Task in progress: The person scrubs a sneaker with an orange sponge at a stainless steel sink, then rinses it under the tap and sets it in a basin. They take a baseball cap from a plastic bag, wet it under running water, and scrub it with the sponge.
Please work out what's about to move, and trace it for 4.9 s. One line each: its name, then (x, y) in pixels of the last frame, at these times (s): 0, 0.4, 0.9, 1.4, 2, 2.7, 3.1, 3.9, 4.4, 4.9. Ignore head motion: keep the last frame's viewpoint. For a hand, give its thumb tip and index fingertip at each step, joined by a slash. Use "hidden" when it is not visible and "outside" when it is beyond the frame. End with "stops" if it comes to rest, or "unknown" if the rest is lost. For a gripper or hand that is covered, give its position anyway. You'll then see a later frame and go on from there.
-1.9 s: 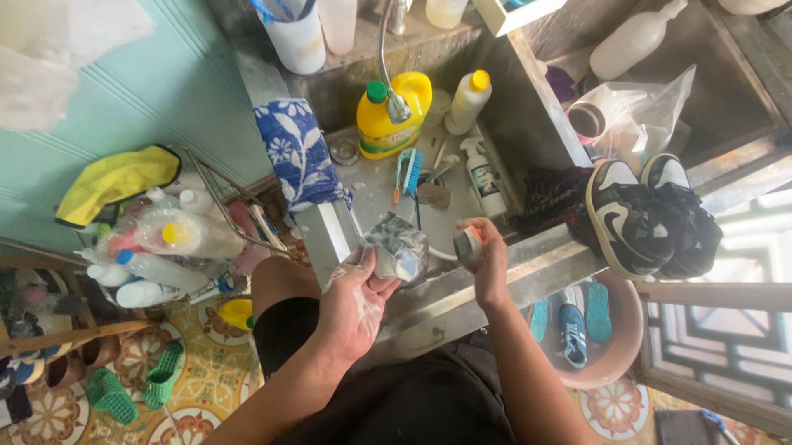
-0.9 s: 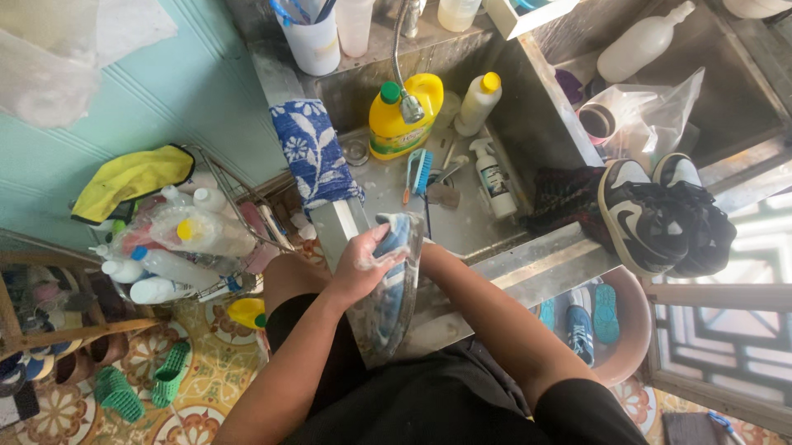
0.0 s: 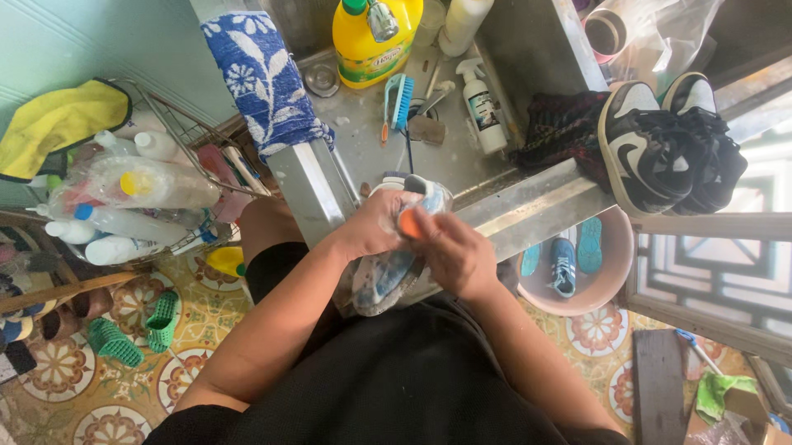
light blue sneaker with white stripes: (394, 253) (393, 250) (396, 255) (413, 241) (423, 193) (362, 142) (360, 141) (444, 170) (444, 177) (441, 181)
orange scrub brush: (410, 224) (432, 201) (412, 229) (507, 172) (467, 195) hidden hidden (446, 213) (452, 212) (436, 224)
left hand: (430, 250)/(434, 219) (425, 248)/(430, 215) (432, 251)/(437, 220) (435, 265)/(440, 220) (394, 222)/(386, 198) (320, 135)/(372, 135) (331, 141)/(369, 136) (431, 162)/(447, 167) (433, 169)/(445, 175) (429, 169)/(432, 175)
right hand: (433, 233)/(423, 202) (430, 220)/(428, 189) (433, 234)/(423, 207) (500, 180)/(509, 151) (454, 226)/(436, 201) (368, 189)/(370, 184) (353, 194)/(346, 185) (465, 224)/(446, 212) (451, 221)/(439, 213) (444, 236)/(439, 219)

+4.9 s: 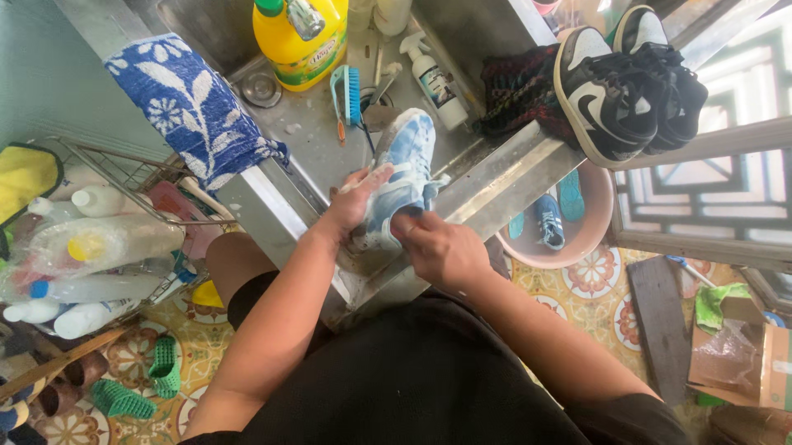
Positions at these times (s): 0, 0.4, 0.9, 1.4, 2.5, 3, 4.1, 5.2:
light blue sneaker with white stripes: (402, 177) (401, 179) (398, 179) (403, 183) (387, 159) (379, 140) (326, 119) (259, 88)
orange scrub brush: (406, 225) (406, 226) (405, 219) (408, 226) (449, 198) (412, 229) (411, 140) (385, 121)
white spray bottle with dark label: (436, 84) (436, 84) (436, 84) (436, 84) (436, 84) (436, 84) (436, 84) (438, 113)
left hand: (386, 168)/(393, 171) (386, 169)/(394, 171) (386, 171)/(397, 175) (388, 176)/(399, 177) (368, 159)/(384, 153) (359, 150)/(374, 139) (289, 128)/(336, 111) (268, 138)/(250, 113)
right hand: (417, 235)/(408, 219) (412, 237)/(398, 219) (418, 228)/(409, 219) (413, 237)/(397, 223) (462, 221)/(453, 199) (426, 248)/(403, 182) (417, 149)/(420, 134) (407, 132)/(396, 100)

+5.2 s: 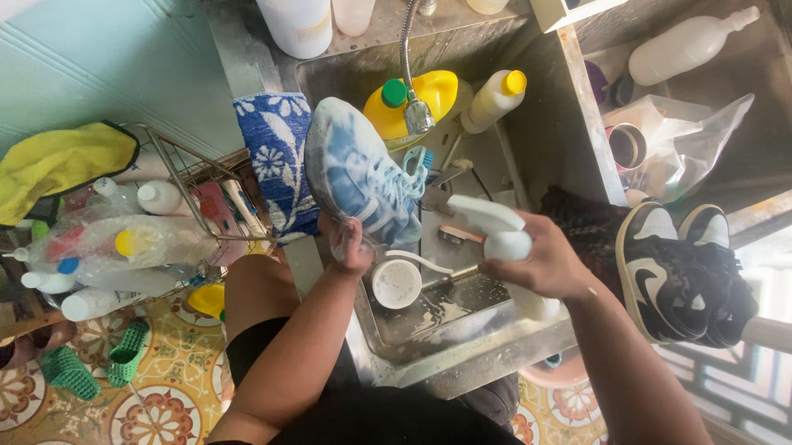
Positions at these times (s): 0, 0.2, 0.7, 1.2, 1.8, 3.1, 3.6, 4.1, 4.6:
light blue sneaker with white stripes: (359, 173) (360, 180) (359, 173) (377, 169) (398, 177) (439, 277) (437, 274) (449, 268) (448, 276)
orange scrub brush: (460, 235) (460, 235) (460, 235) (463, 236) (453, 230) (442, 334) (442, 339) (437, 330) (475, 303)
white spray bottle with dark label: (514, 253) (498, 299) (503, 244) (465, 169) stops
left hand: (350, 219)/(341, 190) (351, 224)/(343, 195) (353, 218)/(350, 203) (348, 196)/(366, 175) (371, 198)/(389, 177) (420, 307)/(426, 278) (412, 302)/(422, 280) (427, 262)/(447, 266) (432, 262)/(456, 273)
right hand: (486, 268)/(481, 233) (462, 303)/(453, 259) (474, 235)/(492, 197) (439, 217)/(478, 198) (461, 249)/(461, 227) (446, 364)/(445, 338) (453, 375)/(453, 343) (455, 342)/(448, 313) (477, 331)/(459, 303)

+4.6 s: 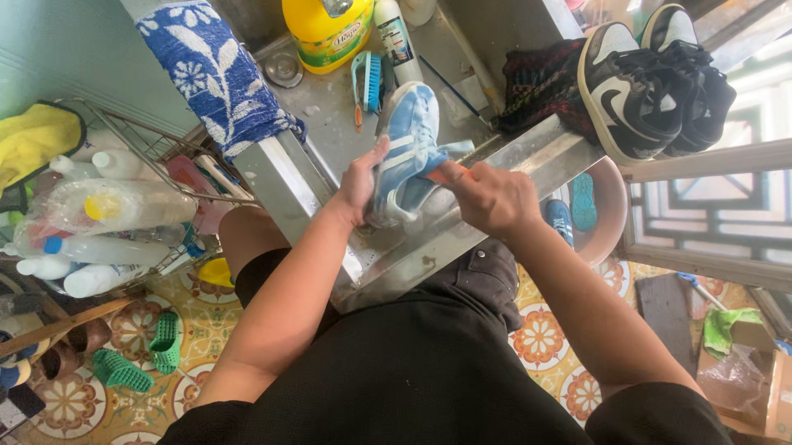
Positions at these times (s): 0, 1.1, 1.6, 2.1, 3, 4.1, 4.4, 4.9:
light blue sneaker with white stripes: (406, 151) (405, 141) (401, 140) (398, 144) (404, 142) (406, 240) (405, 235) (400, 244)
orange scrub brush: (443, 174) (426, 194) (430, 185) (408, 219) (414, 210) (414, 150) (469, 124) (396, 155)
left hand: (384, 138)/(415, 147) (383, 156)/(396, 149) (383, 153)/(398, 152) (376, 152)/(395, 152) (374, 140)/(400, 142) (384, 168)/(396, 148) (399, 165)/(404, 150) (403, 168)/(405, 155)
right hand: (446, 194)/(422, 172) (426, 189)/(427, 199) (432, 189)/(417, 198) (418, 210)/(405, 208) (440, 234)/(425, 203) (410, 190)/(404, 172) (469, 147)/(470, 154) (417, 127)/(428, 146)

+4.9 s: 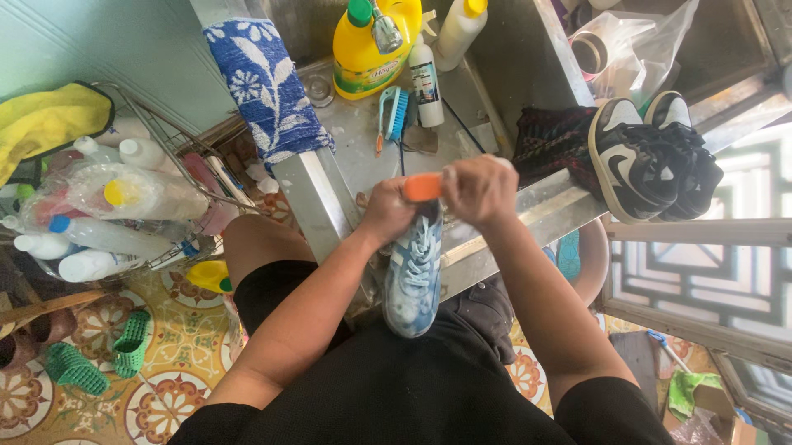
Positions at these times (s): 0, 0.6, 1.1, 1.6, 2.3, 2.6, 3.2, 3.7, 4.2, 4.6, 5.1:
light blue sneaker with white stripes: (415, 269) (410, 270) (409, 272) (408, 265) (443, 197) (459, 159) (406, 123) (392, 141) (405, 140) (406, 120) (407, 123)
orange scrub brush: (424, 187) (426, 199) (445, 188) (453, 185) (512, 182) (544, 116) (450, 156) stops
left hand: (427, 199)/(430, 188) (427, 199)/(428, 190) (424, 195)/(427, 186) (425, 190)/(426, 179) (400, 182)/(405, 149) (420, 192)/(427, 166) (389, 175)/(385, 150) (383, 182)/(382, 165) (397, 176)/(400, 159) (387, 155)/(375, 147) (380, 126)/(401, 132)
right hand: (453, 166)/(458, 183) (459, 165)/(461, 176) (462, 170)/(468, 183) (474, 162)/(481, 179) (497, 210)/(488, 199) (535, 147)/(524, 154) (444, 63)/(455, 43) outside (428, 127)/(403, 134) (409, 106)/(401, 98) (403, 112)/(417, 86)

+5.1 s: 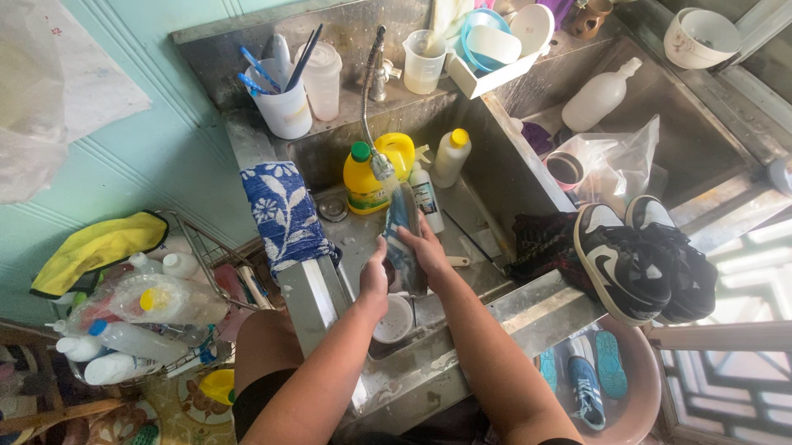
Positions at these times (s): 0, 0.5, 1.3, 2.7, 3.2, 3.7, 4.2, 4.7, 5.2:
light blue sneaker with white stripes: (403, 235) (408, 246) (425, 214) (432, 246) (422, 247) (427, 242) (426, 242) (423, 238) (421, 239)
left hand: (380, 238)/(400, 243) (393, 252)/(407, 252) (394, 232)/(408, 228) (438, 206)/(439, 224) (430, 211)/(423, 228) (436, 214)/(421, 232) (433, 216)/(428, 228) (431, 205)/(420, 228) (425, 208)/(425, 223)
right hand: (398, 227)/(412, 205) (423, 212)/(402, 221) (448, 183)/(434, 178) (440, 221)/(425, 229) (430, 220)/(410, 226) (435, 218)/(414, 223) (432, 216)/(408, 221) (426, 211)/(406, 214) (424, 214)/(409, 217)

